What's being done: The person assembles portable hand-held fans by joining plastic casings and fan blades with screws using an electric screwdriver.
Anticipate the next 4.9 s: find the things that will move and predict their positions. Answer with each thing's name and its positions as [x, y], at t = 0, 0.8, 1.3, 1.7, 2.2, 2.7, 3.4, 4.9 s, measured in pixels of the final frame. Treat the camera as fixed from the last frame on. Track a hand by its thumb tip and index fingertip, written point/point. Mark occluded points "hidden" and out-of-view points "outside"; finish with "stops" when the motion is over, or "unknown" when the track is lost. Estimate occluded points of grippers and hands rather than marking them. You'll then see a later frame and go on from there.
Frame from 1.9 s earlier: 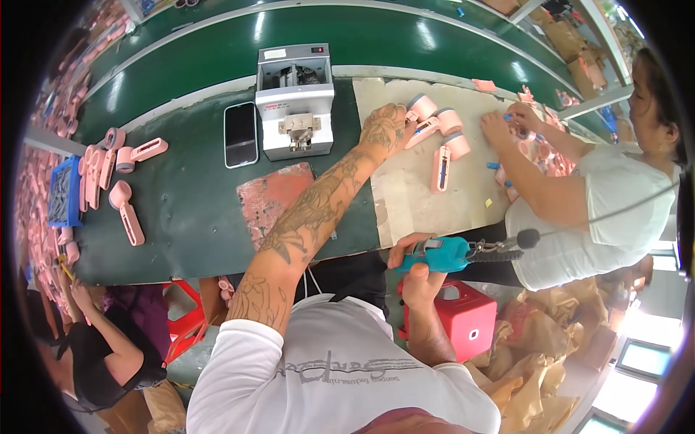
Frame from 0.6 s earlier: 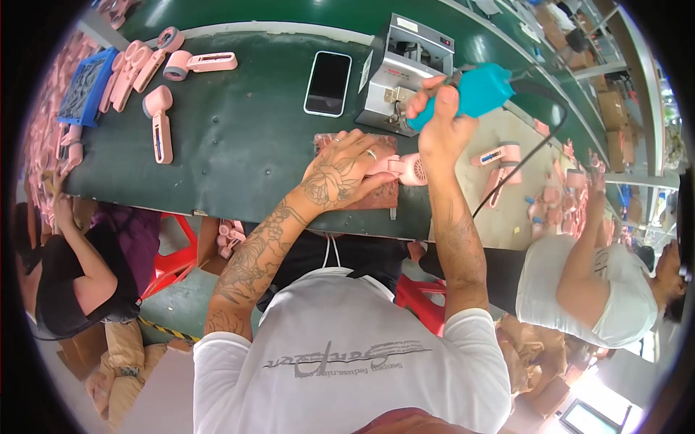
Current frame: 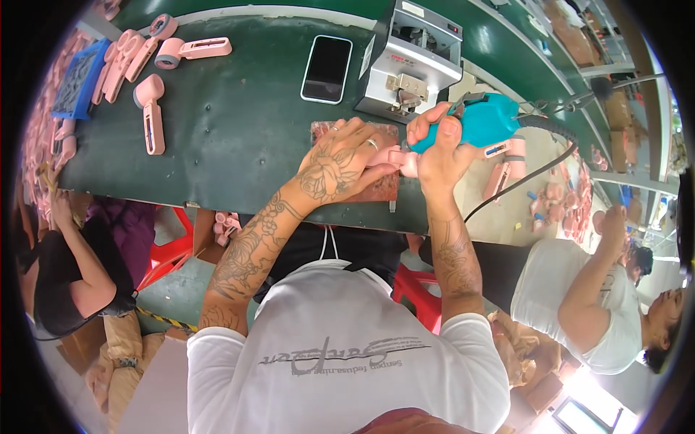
teal electric screwdriver: [474, 124] [478, 77] [480, 136] [477, 144] [485, 154] [491, 160] [481, 150] [494, 247]
pink hand-held fan: [389, 158] [390, 159] [386, 158] [389, 159] [389, 162] [388, 162] [392, 160] [193, 95]
left hand: [390, 170]/[378, 144] [380, 159]/[383, 141] [381, 159]/[385, 142] [382, 159]/[384, 144] [381, 170]/[388, 159] [374, 163]/[382, 153] [382, 159]/[388, 143] [488, 164]/[491, 143]
right hand: [437, 116]/[428, 112] [450, 62]/[436, 64] [456, 126]/[435, 115] [454, 138]/[434, 124] [485, 158]/[442, 124] [486, 169]/[445, 128] [457, 146]/[433, 135] [482, 260]/[460, 222]

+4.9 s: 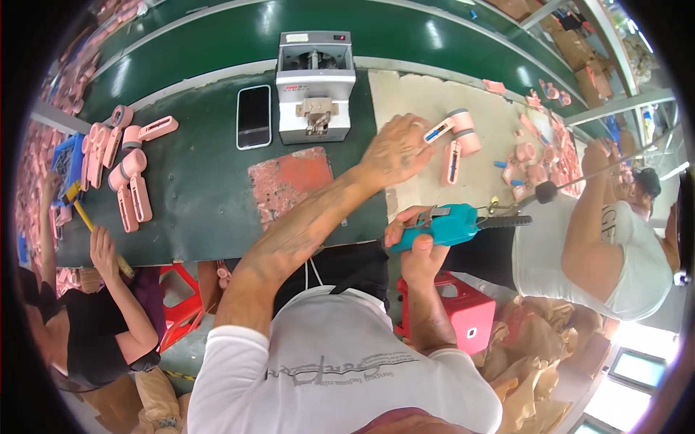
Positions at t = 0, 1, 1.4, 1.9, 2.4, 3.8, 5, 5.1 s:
teal electric screwdriver: [440, 228] [363, 73] [342, 80] [360, 111] [354, 108] [365, 135] [431, 224] [432, 226]
pink hand-held fan: [446, 126] [322, 179] [316, 172] [317, 175] [318, 174] [318, 173] [152, 188] [131, 186]
left hand: [426, 148]/[422, 127] [318, 189]/[316, 168] [320, 185]/[314, 159] [321, 185]/[312, 161] [322, 185]/[307, 167] [311, 182]/[313, 163] [166, 191]/[158, 187] [207, 175]/[195, 167]
right hand: [423, 245]/[400, 215] [329, 73]/[325, 74] [313, 84]/[313, 91] [323, 116]/[322, 117] [322, 112]/[322, 122] [334, 142]/[332, 143] [421, 241]/[395, 207] [421, 246]/[395, 209]

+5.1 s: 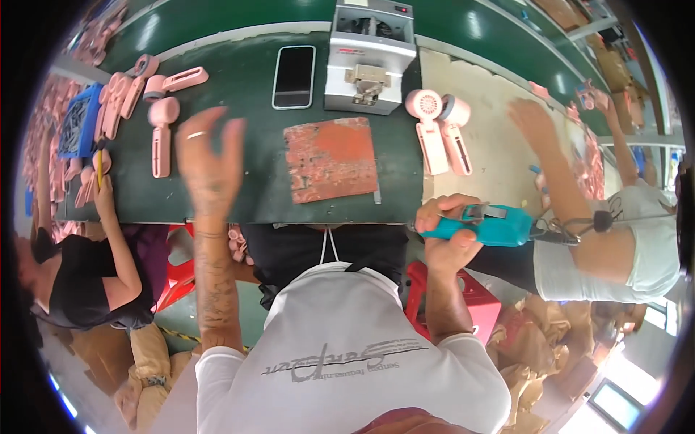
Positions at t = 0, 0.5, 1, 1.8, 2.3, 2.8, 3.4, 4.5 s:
teal electric screwdriver: [483, 226] [486, 245] [483, 213] [447, 55] [435, 69] [439, 94] [430, 86] [442, 114]
pink hand-held fan: [429, 128] [436, 129] [385, 158] [368, 157] [364, 146] [362, 148] [364, 146] [368, 146]
left hand: [248, 126]/[235, 116] [438, 138]/[418, 125] [380, 171]/[385, 159] [368, 164]/[370, 142] [371, 159]/[363, 134] [373, 159]/[359, 135] [371, 159]/[357, 139] [360, 155]/[366, 134]
right hand: [473, 244]/[446, 200] [475, 265]/[449, 220] [470, 228]/[440, 187] [417, 45]/[403, 45] [403, 60]/[392, 66] [407, 86]/[398, 91] [399, 82]/[391, 90] [409, 110]/[399, 109]

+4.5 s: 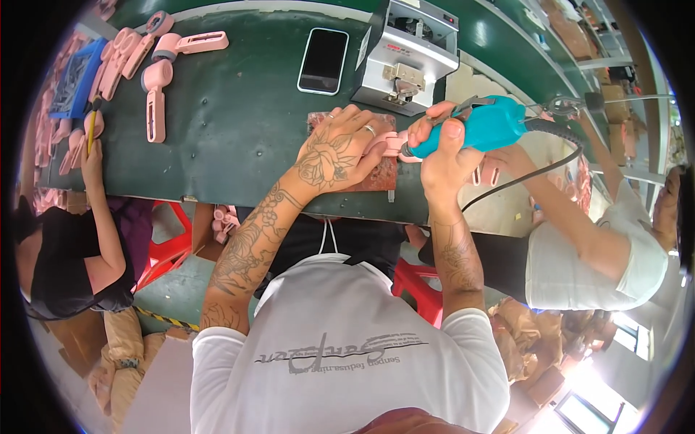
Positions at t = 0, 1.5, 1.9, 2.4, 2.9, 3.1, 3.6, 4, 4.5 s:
teal electric screwdriver: [476, 127] [484, 231] [476, 243] [485, 212] [479, 62] [469, 63] [474, 100] [467, 101] [485, 73]
pink hand-held fan: [388, 142] [171, 100] stops
pink hand-held fan: [477, 170] [477, 170] [473, 143] [420, 155] [388, 146] stops
left hand: [378, 150]/[386, 130] [426, 155]/[416, 140] [474, 150]/[452, 133] [399, 159]/[404, 144] [388, 157]/[383, 135] [390, 156]/[384, 133] [388, 156]/[382, 128] [389, 156]/[374, 134] [384, 151]/[384, 129]
right hand: [450, 119]/[431, 113] [467, 247]/[445, 204] [458, 257]/[440, 215] [477, 226]/[448, 185] [457, 50]/[438, 47] [446, 53]/[429, 53] [446, 92]/[429, 86] [443, 95]/[424, 101] [460, 58]/[438, 56]

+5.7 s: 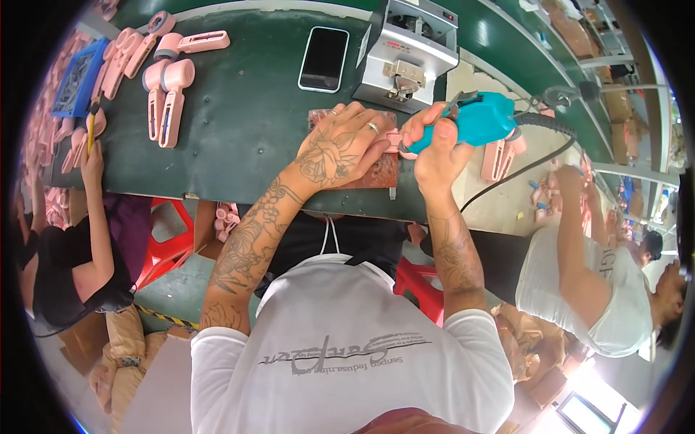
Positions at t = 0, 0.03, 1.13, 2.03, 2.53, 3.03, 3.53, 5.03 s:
teal electric screwdriver: [467, 123] [467, 122] [486, 208] [494, 235] [495, 234] [510, 164] [470, 62] [479, 64]
pink hand-held fan: [388, 141] [388, 142] [259, 133] [192, 94] stops
pink hand-held fan: [493, 158] [493, 158] [493, 158] [493, 158] [486, 134] [392, 144] [388, 138] [390, 139]
left hand: [380, 147]/[386, 125] [380, 146]/[386, 125] [244, 158]/[244, 119] [468, 145]/[466, 155] [487, 145]/[478, 129] [384, 144]/[390, 136] [389, 153]/[390, 125] [386, 148]/[390, 124]
right hand: [443, 118]/[426, 117] [442, 119]/[425, 118] [487, 228]/[455, 185] [485, 254]/[462, 210] [486, 248]/[466, 208] [497, 167]/[463, 126] [445, 53]/[430, 52] [455, 49]/[437, 49]

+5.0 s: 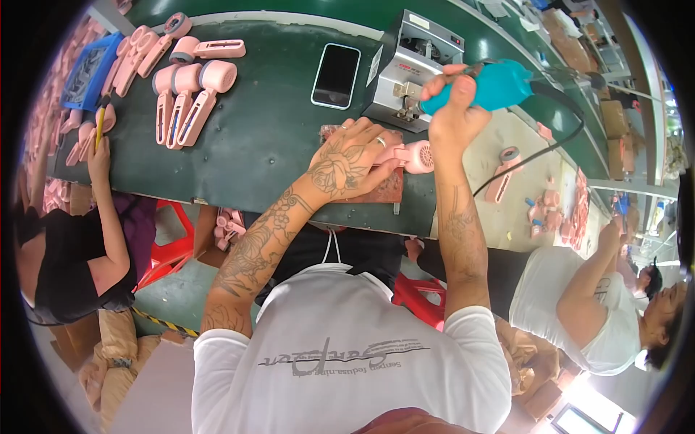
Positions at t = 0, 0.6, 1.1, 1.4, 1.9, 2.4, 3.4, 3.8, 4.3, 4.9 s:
teal electric screwdriver: [483, 88] [482, 131] [485, 141] [485, 144] [491, 153] [487, 154] [492, 155] [485, 147] [478, 146] [498, 191]
pink hand-held fan: [396, 155] [396, 154] [397, 156] [397, 156] [399, 155] [397, 154] [395, 156] [397, 155] [395, 155] [393, 170]
left hand: [392, 164]/[397, 141] [386, 159]/[395, 141] [387, 160]/[395, 145] [390, 169]/[393, 158] [391, 171]/[390, 160] [389, 169]/[386, 158] [385, 161]/[383, 152] [389, 161]/[391, 145] [387, 160]/[396, 143] [373, 181]/[386, 165]
right hand: [462, 74]/[444, 72] [462, 121]/[443, 113] [469, 138]/[443, 124] [481, 148]/[443, 122] [488, 159]/[448, 126] [486, 165]/[445, 127] [485, 161]/[453, 131] [468, 144]/[447, 127] [456, 143]/[439, 138] [498, 199]/[457, 164]

